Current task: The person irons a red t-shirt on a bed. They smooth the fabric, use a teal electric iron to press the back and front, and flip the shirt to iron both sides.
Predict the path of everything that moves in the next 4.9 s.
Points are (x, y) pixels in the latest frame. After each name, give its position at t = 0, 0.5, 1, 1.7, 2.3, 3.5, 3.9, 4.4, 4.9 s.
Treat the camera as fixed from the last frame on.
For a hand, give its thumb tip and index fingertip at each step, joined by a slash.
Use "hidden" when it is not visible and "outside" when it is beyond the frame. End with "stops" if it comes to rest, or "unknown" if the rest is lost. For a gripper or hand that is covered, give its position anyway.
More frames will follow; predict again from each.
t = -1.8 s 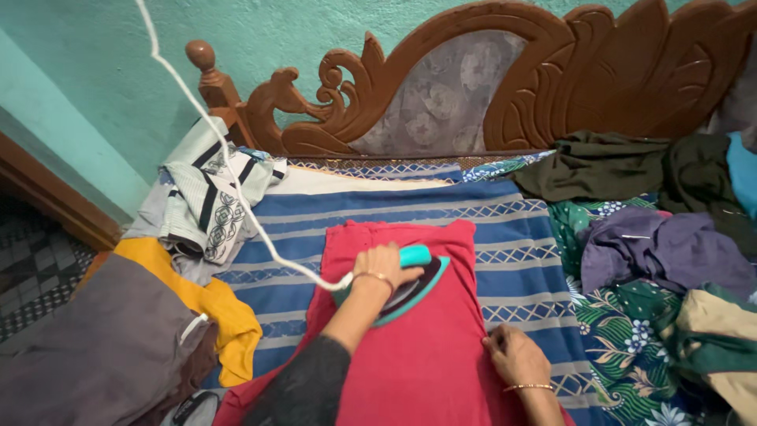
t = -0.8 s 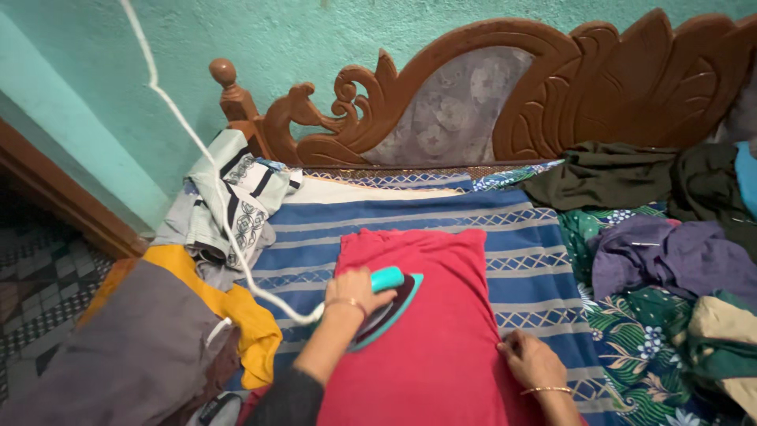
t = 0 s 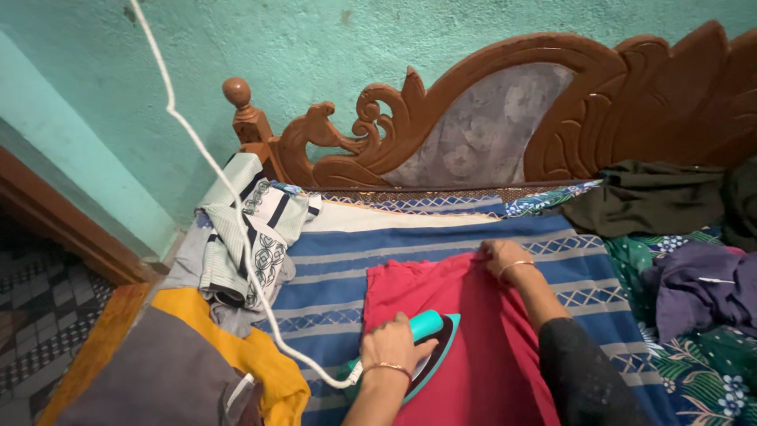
teal and black electric iron: (416, 351) (413, 349) (409, 347) (371, 337) (369, 316) (410, 289) (413, 314) (415, 275) (251, 373)
red printed t-shirt: (459, 367) (452, 365) (448, 385) (448, 385) (448, 385) (448, 385) (448, 385) (448, 385) (432, 395)
left hand: (434, 344)/(399, 329) (429, 341)/(395, 329) (432, 334)/(397, 323) (393, 319)/(362, 309) (393, 303)/(365, 293) (434, 279)/(405, 262) (436, 306)/(405, 282) (427, 258)/(391, 255) (227, 404)/(212, 388)
right hand: (484, 263)/(483, 253) (412, 266)/(389, 255) (461, 340)/(460, 301) (464, 373)/(480, 331) (464, 376)/(481, 335) (465, 377)/(482, 335) (466, 377)/(483, 335) (465, 371)/(483, 331) (455, 355)/(468, 329)

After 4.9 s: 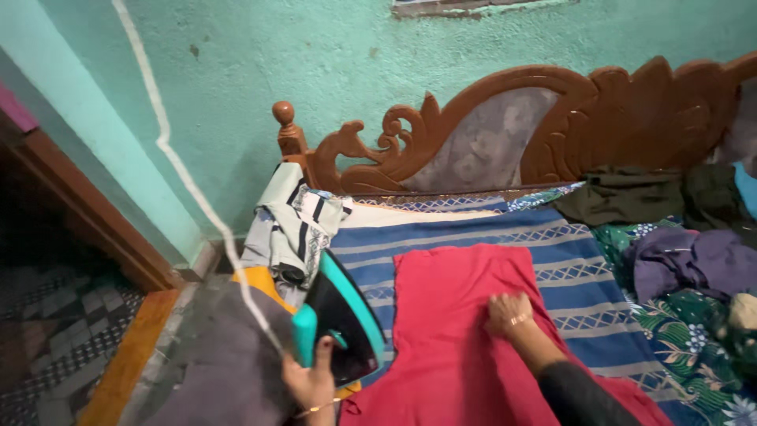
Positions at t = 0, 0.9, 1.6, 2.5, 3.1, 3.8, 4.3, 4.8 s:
teal and black electric iron: (339, 319) (340, 320) (372, 322) (481, 346) (493, 315) (490, 288) (489, 271) (461, 292)
red printed t-shirt: (467, 353) (470, 336) (462, 336) (482, 337) stops
left hand: (327, 339)/(308, 333) (333, 343)/(313, 338) (371, 349)/(343, 338) (496, 357)/(466, 329) (514, 304)/(485, 289) (511, 273)/(484, 262) (508, 255)/(482, 247) (480, 274)/(455, 266)
right hand: (484, 320)/(492, 301) (416, 315)/(408, 299) (499, 274)/(502, 258) (599, 350)/(604, 336) (569, 350)/(571, 342) (559, 350)/(564, 346) (555, 356)/(559, 351) (551, 353)/(556, 348)

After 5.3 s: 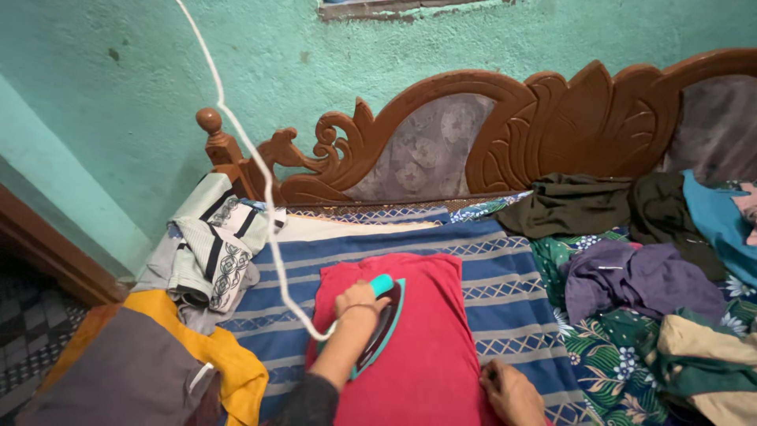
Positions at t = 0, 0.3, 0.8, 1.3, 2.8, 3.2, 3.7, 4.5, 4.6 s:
teal and black electric iron: (370, 319) (358, 302) (337, 318) (338, 289) (354, 373) (348, 352) (343, 407) (326, 422) (326, 416)
left hand: (389, 300)/(363, 290) (373, 283)/(349, 279) (351, 294)/(324, 289) (350, 275)/(325, 271) (271, 410)/(270, 389) (254, 425)/(244, 425) outside/(249, 424) outside/(244, 424) outside/(243, 422)
right hand: (483, 380)/(488, 374) (482, 385)/(487, 380) (417, 402)/(415, 365) (418, 403)/(419, 360) (383, 390)/(341, 366) (345, 362)/(325, 348) outside/(319, 403) outside/(289, 396) outside/(291, 381)

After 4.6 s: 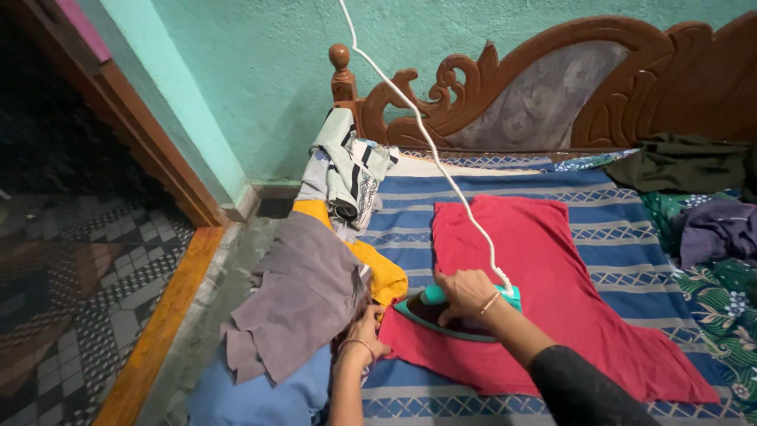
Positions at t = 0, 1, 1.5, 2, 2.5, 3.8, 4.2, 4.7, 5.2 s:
teal and black electric iron: (459, 310) (485, 318) (407, 208) (403, 220) (421, 228) stops
red printed t-shirt: (520, 308) (520, 308) (520, 308) (520, 308) (520, 308) (540, 270) (646, 263) (598, 227) (551, 192)
left hand: (388, 349)/(380, 311) (375, 349)/(377, 321) (376, 346)/(378, 320) (385, 350)/(384, 325) (376, 350)/(371, 325) (627, 222)/(590, 246) (545, 81)/(579, 113) (478, 98)/(481, 106) (448, 183)/(453, 193)
right hand: (443, 325)/(440, 277) (491, 320)/(474, 312) (429, 206)/(421, 196) (422, 237)/(420, 223) (462, 283)/(459, 253) (517, 336)/(521, 322) outside outside (719, 214)/(715, 207)

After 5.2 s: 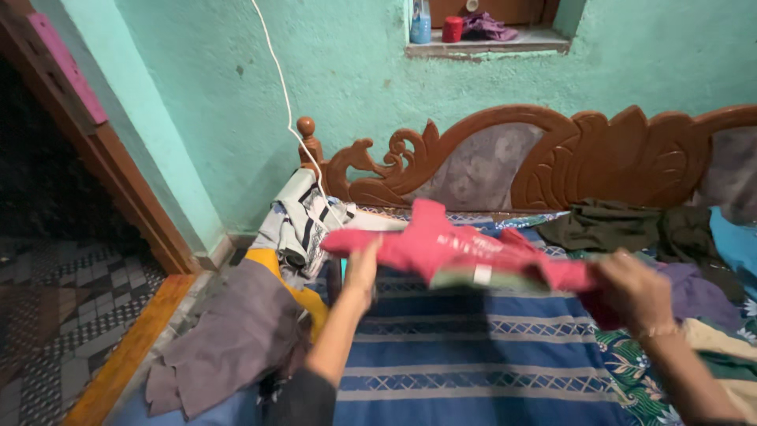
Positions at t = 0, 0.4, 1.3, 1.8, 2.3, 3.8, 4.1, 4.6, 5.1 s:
teal and black electric iron: (338, 275) (338, 275) (338, 275) (338, 275) (338, 275) (356, 293) (398, 379) (386, 388) (374, 388)
red printed t-shirt: (467, 251) (467, 356) (464, 364) (459, 359) (461, 343) (464, 363) stops
left hand: (377, 240)/(387, 249) (365, 389)/(366, 396) (408, 425)/(396, 403) (399, 339)/(397, 331) (443, 307)/(441, 298) (342, 397)/(330, 382) (341, 400)/(336, 395) (330, 413)/(329, 388) (326, 418)/(329, 393)
right hand: (598, 275)/(594, 269) outside/(571, 406) outside/(559, 418) (520, 349)/(518, 330) (489, 317)/(475, 305) (384, 290)/(377, 288) (438, 398)/(423, 370) (414, 417)/(415, 376) (391, 414)/(400, 372)

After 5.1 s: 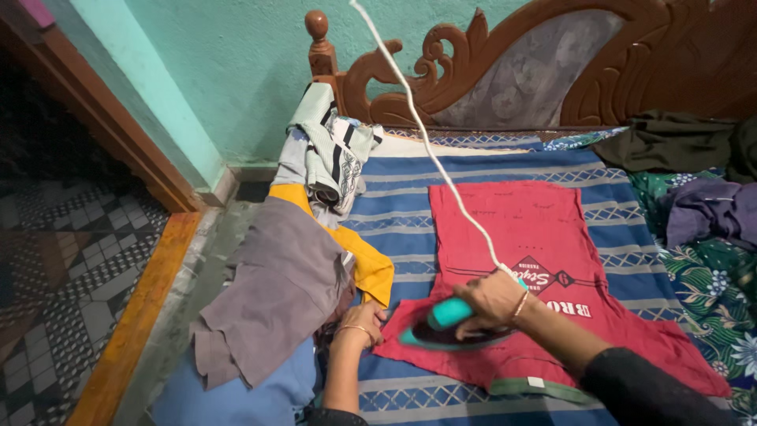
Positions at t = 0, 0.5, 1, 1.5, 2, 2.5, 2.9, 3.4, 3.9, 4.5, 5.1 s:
teal and black electric iron: (464, 318) (451, 313) (494, 308) (498, 294) (504, 278) (503, 264) (496, 225) (487, 201) (497, 200) (523, 199) (528, 210)
left hand: (381, 343)/(380, 320) (377, 341)/(377, 317) (379, 323)/(376, 312) (421, 318)/(413, 287) (435, 323)/(422, 286) (463, 326)/(417, 285) (462, 331)/(426, 281) (457, 304)/(450, 285) (455, 294)/(454, 283) stops
right hand: (462, 339)/(465, 298) (448, 332)/(454, 295) (496, 320)/(491, 290) (499, 302)/(484, 276) (505, 285)/(501, 256) (501, 273)/(508, 245) (484, 230)/(500, 206) (473, 203)/(487, 180) (487, 203)/(496, 178) (520, 205)/(523, 181) (526, 217)/(530, 192)

